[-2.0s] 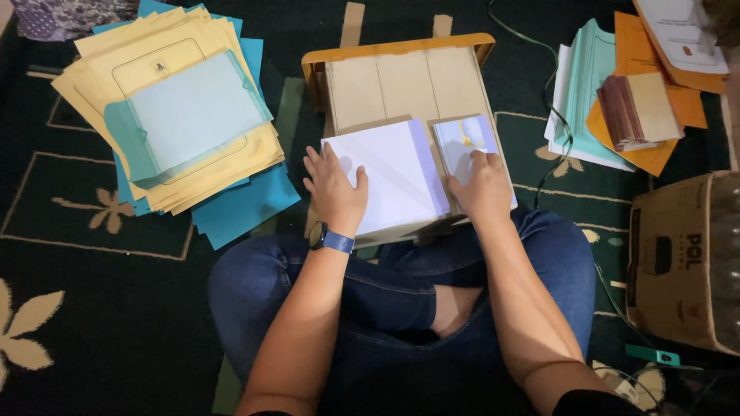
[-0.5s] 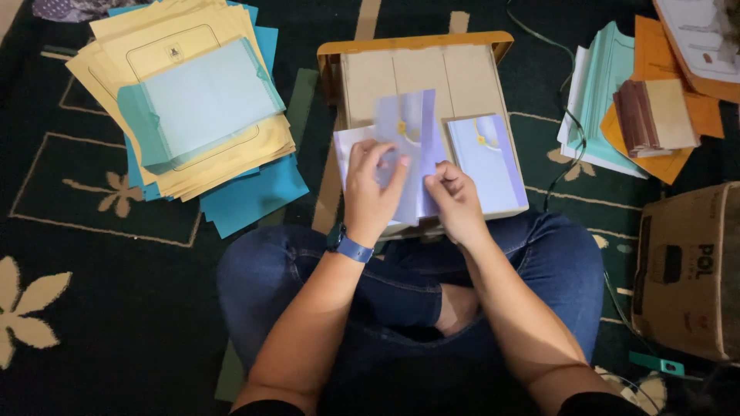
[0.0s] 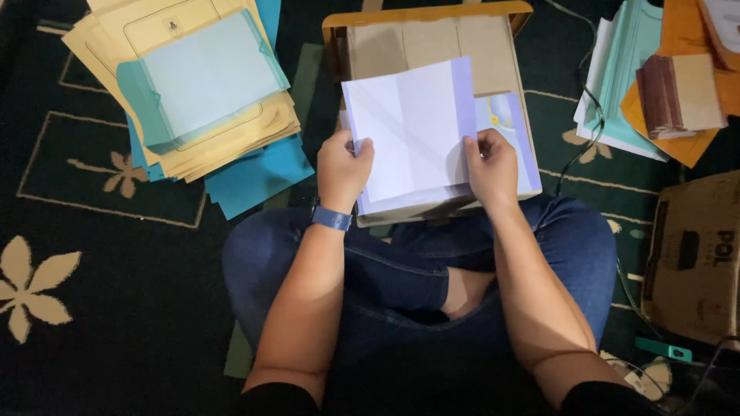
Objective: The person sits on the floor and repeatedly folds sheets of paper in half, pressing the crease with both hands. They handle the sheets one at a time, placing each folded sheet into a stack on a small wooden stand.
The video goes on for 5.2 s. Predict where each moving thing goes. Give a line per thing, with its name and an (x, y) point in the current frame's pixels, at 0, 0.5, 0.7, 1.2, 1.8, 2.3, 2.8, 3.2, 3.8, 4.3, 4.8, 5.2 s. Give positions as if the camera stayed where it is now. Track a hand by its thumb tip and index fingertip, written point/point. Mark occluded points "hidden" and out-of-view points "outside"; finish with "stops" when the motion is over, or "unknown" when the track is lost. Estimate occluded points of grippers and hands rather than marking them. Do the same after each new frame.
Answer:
lavender folded paper sheet: (409, 136) (403, 152) (398, 156) (389, 162) (389, 162) (389, 162) (389, 162) (389, 162) (389, 162) (389, 162) hidden hidden
lavender folded paper sheet: (509, 133) (509, 133) (509, 133) (509, 133) (509, 133) (509, 133) (483, 138) (487, 140) (426, 118) (418, 139) (415, 133) (406, 145)
left hand: (366, 141)/(362, 148) (363, 154)/(355, 156) (363, 157)/(352, 152) (368, 150)/(351, 122) (358, 156)/(349, 123) (375, 153)/(374, 128) (404, 155)/(394, 126) (404, 157)/(395, 128) (423, 149)/(420, 134) (425, 130)/(387, 110) (372, 141)/(366, 147) (362, 149)/(354, 146)
right hand: (470, 139)/(469, 147) (453, 163)/(465, 129) (402, 183)/(396, 153) (386, 153)/(379, 122) (392, 189)/(385, 157) (408, 149)/(414, 117) (475, 160)/(483, 149) (465, 171)/(481, 161) (421, 171)/(424, 170) (428, 166)/(426, 161) (457, 143)/(488, 115) (448, 151)/(461, 127)

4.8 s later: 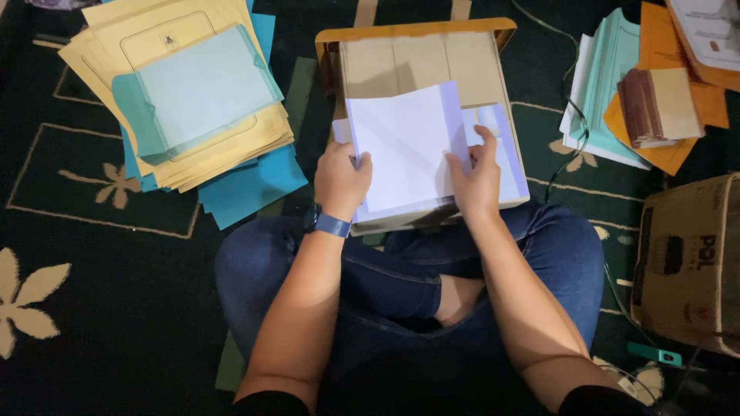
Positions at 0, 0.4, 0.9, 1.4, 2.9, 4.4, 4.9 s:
lavender folded paper sheet: (408, 148) (401, 159) (395, 163) (395, 163) (395, 163) (395, 163) hidden
lavender folded paper sheet: (503, 150) (503, 150) (503, 150) (503, 150) (493, 144) (415, 136) (394, 157)
left hand: (366, 156)/(361, 161) (357, 163)/(349, 161) (362, 171)/(355, 136) (363, 170)/(353, 139) (391, 155)/(382, 137) (378, 135)/(380, 130) (346, 159)/(332, 143)
right hand: (449, 156)/(478, 129) (441, 165)/(453, 141) (398, 194)/(389, 162) (380, 154)/(371, 121) (469, 173)/(484, 164) (448, 147)/(446, 147) (437, 158)/(452, 135)

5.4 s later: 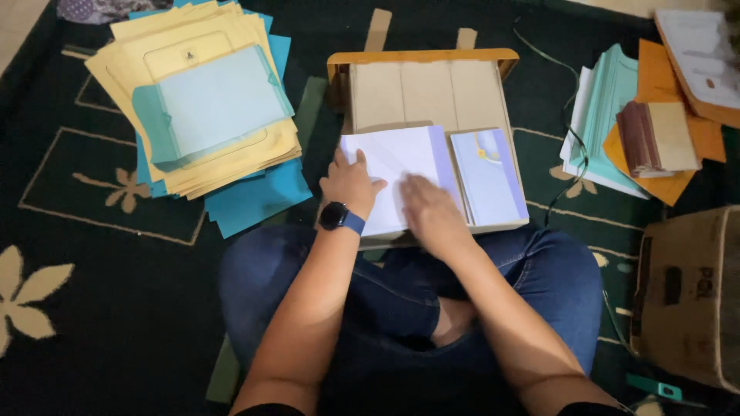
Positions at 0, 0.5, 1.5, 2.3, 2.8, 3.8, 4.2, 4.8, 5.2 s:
lavender folded paper sheet: (489, 177) (489, 177) (489, 177) (490, 170) (423, 162) (420, 171) (413, 174) (414, 181) (414, 181)
left hand: (385, 183)/(359, 154) (375, 180)/(367, 149) (389, 178)/(394, 161) (384, 180)/(397, 165) (403, 161)/(401, 151) (373, 167)/(366, 167) (388, 172)/(380, 144) stops
right hand: (406, 209)/(399, 182) (397, 169)/(388, 136) (407, 192)/(396, 180) (483, 187)/(490, 190) (426, 198)/(424, 201) (467, 173)/(468, 177) (465, 177)/(469, 176) (405, 169)/(400, 139) (412, 205)/(403, 174)

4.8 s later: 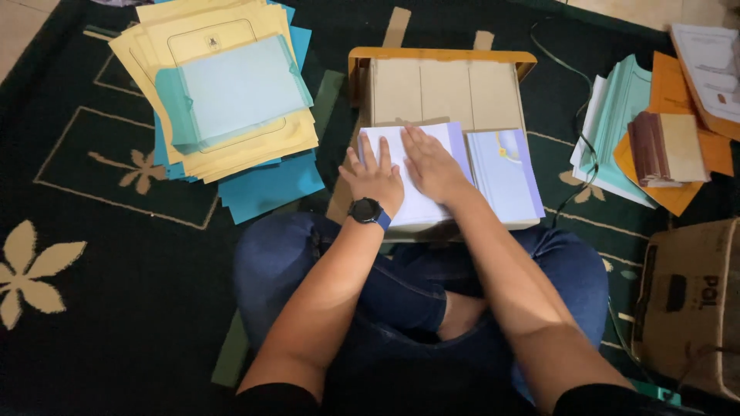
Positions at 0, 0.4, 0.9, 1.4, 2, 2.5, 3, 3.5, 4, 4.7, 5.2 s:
lavender folded paper sheet: (505, 176) (505, 176) (505, 176) (505, 176) (505, 176) (505, 176) (505, 176) (505, 176) (508, 165) (474, 146) (446, 141)
left hand: (394, 167)/(382, 141) (395, 165)/(382, 140) (393, 163)/(381, 139) (409, 171)/(414, 151) (415, 171)/(416, 152) (413, 170)/(416, 155) (413, 169)/(416, 156) (414, 169)/(416, 156) (414, 168)/(416, 157) (442, 165)/(436, 157) (401, 154)/(396, 154)
right hand: (408, 161)/(404, 132) (415, 197)/(407, 166) (414, 194)/(412, 164) (497, 191)/(540, 179) (486, 191)/(529, 180) (483, 191)/(528, 177) (485, 194)/(533, 178) (488, 195)/(536, 182) (505, 192)/(539, 171) (488, 165)/(486, 171) (497, 162)/(492, 155)

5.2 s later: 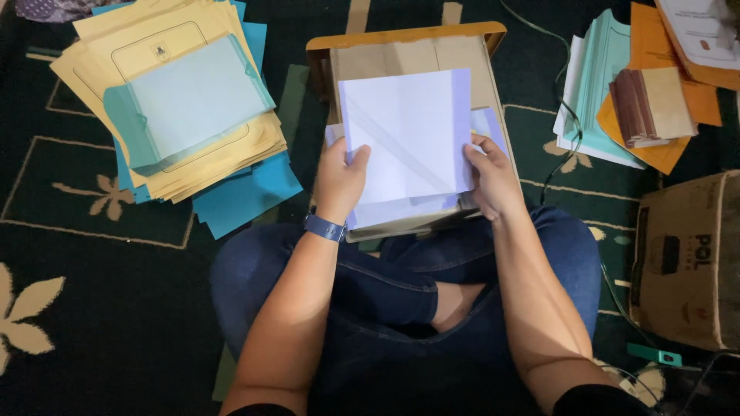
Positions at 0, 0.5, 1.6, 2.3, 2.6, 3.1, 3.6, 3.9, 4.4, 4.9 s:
lavender folded paper sheet: (406, 136) (390, 157) hidden hidden hidden hidden hidden hidden hidden hidden
lavender folded paper sheet: hidden (461, 142) (392, 157) (389, 160) (386, 161) (386, 161) hidden hidden hidden hidden
stack of opened lavender sheets: (399, 208) (399, 208) (399, 208) (399, 208) (399, 208) (399, 208) (403, 149) (411, 149) (407, 150) (389, 157)
left hand: (367, 151)/(362, 150) (364, 177)/(332, 132) (342, 154)/(337, 153) (356, 170)/(343, 131) (365, 162)/(356, 131) (349, 159)/(335, 126) (348, 131)/(341, 115) (356, 145)/(340, 107) (375, 157)/(340, 128) (360, 150)/(331, 131)
right hand: (470, 147)/(465, 140) (481, 153)/(479, 142) (439, 166)/(444, 150) (414, 176)/(430, 158) (394, 179)/(384, 145) (377, 197)/(370, 164) (449, 142)/(493, 101) (446, 154)/(509, 113) (442, 157)/(474, 115) (436, 152)/(439, 139)

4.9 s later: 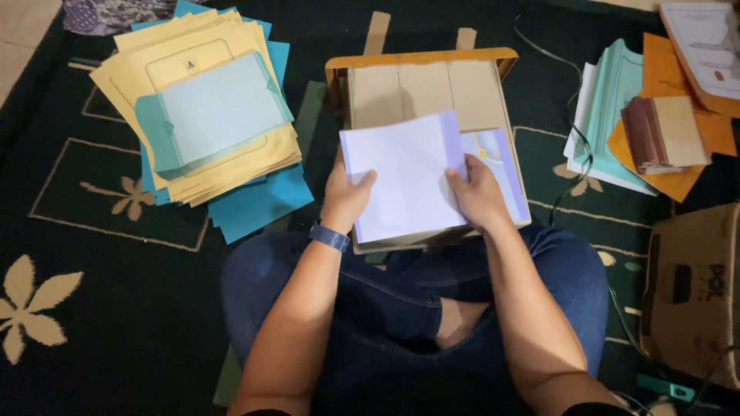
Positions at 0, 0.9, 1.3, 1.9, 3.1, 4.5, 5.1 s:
lavender folded paper sheet: (499, 171) (499, 171) (499, 171) (496, 173) (401, 185) stops
left hand: (376, 169)/(350, 149) (409, 186)/(407, 158) (410, 186)/(407, 158) (410, 185)/(407, 158) (356, 171)/(355, 172) (385, 181)/(396, 156) (393, 178)/(407, 162)
right hand: (451, 173)/(455, 161) (462, 205)/(504, 174) (470, 202)/(503, 184) (469, 204)/(516, 181) (427, 198)/(415, 181) (453, 193)/(447, 181) (489, 195)/(518, 161)

